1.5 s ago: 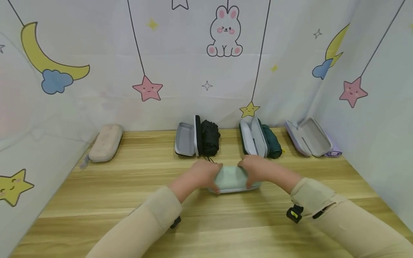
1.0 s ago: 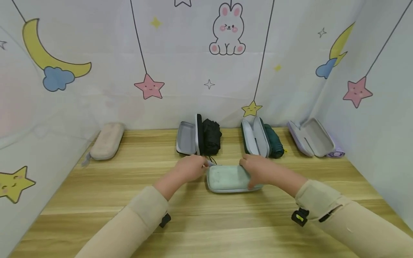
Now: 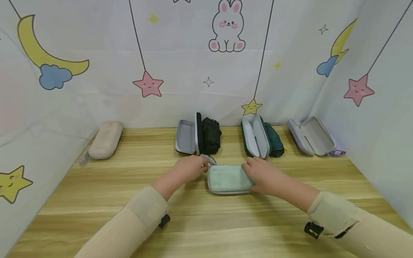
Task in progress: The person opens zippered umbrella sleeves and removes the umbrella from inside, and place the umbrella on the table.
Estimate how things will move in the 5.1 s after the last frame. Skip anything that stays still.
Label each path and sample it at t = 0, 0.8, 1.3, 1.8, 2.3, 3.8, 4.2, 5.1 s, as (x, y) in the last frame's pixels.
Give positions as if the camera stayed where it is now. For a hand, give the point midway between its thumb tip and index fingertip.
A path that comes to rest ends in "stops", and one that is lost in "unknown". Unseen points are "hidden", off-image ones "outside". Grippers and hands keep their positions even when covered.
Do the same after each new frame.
mint green zippered umbrella case: (234, 179) (239, 178) (233, 179) (228, 182) (222, 178) stops
left hand: (203, 170) (206, 178) (209, 180) (202, 184) (199, 195) (215, 156) (217, 158) (218, 162)
right hand: (242, 179) (239, 178) (227, 179) (226, 185) (218, 181) (212, 202) (212, 205) (237, 195)

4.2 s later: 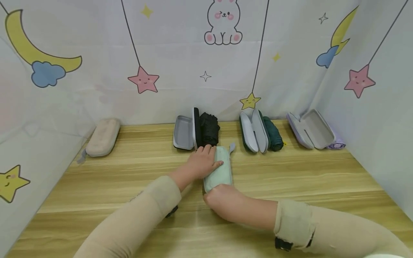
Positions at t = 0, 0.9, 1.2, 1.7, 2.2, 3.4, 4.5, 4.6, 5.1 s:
mint green zippered umbrella case: (218, 172) (218, 175) (219, 177) (219, 180) (218, 180) (220, 178) (235, 176) stops
light blue folded umbrella: hidden hidden hidden hidden hidden (212, 185) (224, 183) stops
left hand: (215, 154) (216, 158) (216, 159) (216, 161) (216, 162) (199, 176) (206, 183) stops
right hand: (210, 201) (235, 191) (235, 183) (232, 171) (231, 167) (210, 192) (215, 174) (214, 175) (211, 169)

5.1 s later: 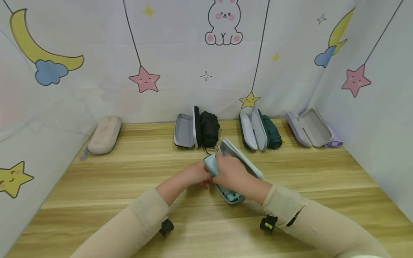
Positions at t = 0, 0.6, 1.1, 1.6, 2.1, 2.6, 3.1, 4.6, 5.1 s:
mint green zippered umbrella case: (234, 173) (224, 178) (208, 180) (176, 175) (176, 174) (176, 173) (166, 172) (131, 150) (131, 139)
light blue folded umbrella: (223, 177) (226, 167) (235, 152) (226, 167) (215, 169) (211, 170) (201, 173) (160, 155) (160, 144)
left hand: (208, 179) (204, 169) (181, 171) (153, 167) (184, 180) (190, 189) (183, 187) (146, 162) (146, 149)
right hand: (211, 166) (214, 154) (227, 139) (216, 152) (206, 154) (209, 167) (199, 174) (154, 166) (153, 153)

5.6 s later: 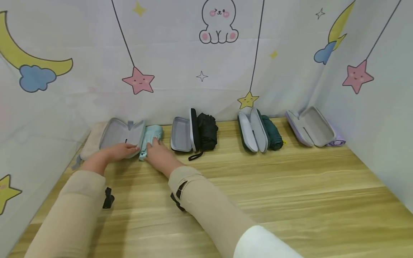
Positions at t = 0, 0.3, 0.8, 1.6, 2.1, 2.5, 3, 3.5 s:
beige zippered umbrella case: (96, 140) (96, 140) (96, 140) (96, 141) (92, 145) (88, 148) (82, 158) (78, 169)
right hand: (144, 150) (142, 148) (139, 145) (161, 159) (185, 179) (195, 182) (194, 186) (187, 188)

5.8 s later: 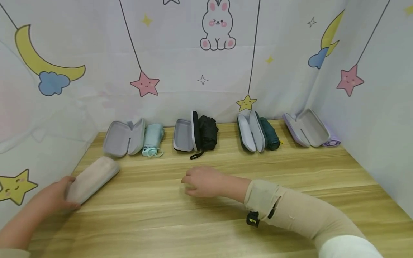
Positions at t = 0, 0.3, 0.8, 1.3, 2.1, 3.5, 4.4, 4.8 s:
beige zippered umbrella case: (91, 181) (108, 181) (141, 176) (175, 174) (219, 169) (232, 175) (232, 176) (235, 172)
left hand: (77, 191) (93, 188) (126, 183) (160, 177) (205, 171) (207, 167) (199, 175) (202, 175)
right hand: (181, 186) (180, 183) (179, 178) (181, 171) (217, 166) (236, 172) (234, 174) (231, 172)

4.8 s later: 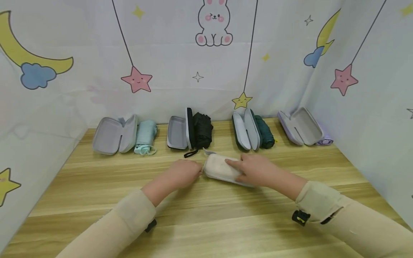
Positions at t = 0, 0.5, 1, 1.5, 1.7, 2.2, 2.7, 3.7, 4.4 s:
beige zippered umbrella case: (230, 171) (229, 174) (221, 175) (215, 174) (214, 174) (213, 174) (214, 173) (214, 174) (213, 178)
left hand: (196, 174) (202, 177) (199, 185) (200, 200) (205, 201) (197, 176) (208, 149) (214, 151) (213, 154)
right hand: (226, 171) (221, 170) (215, 175) (211, 172) (212, 172) (208, 193) (210, 200) (209, 204) (227, 199)

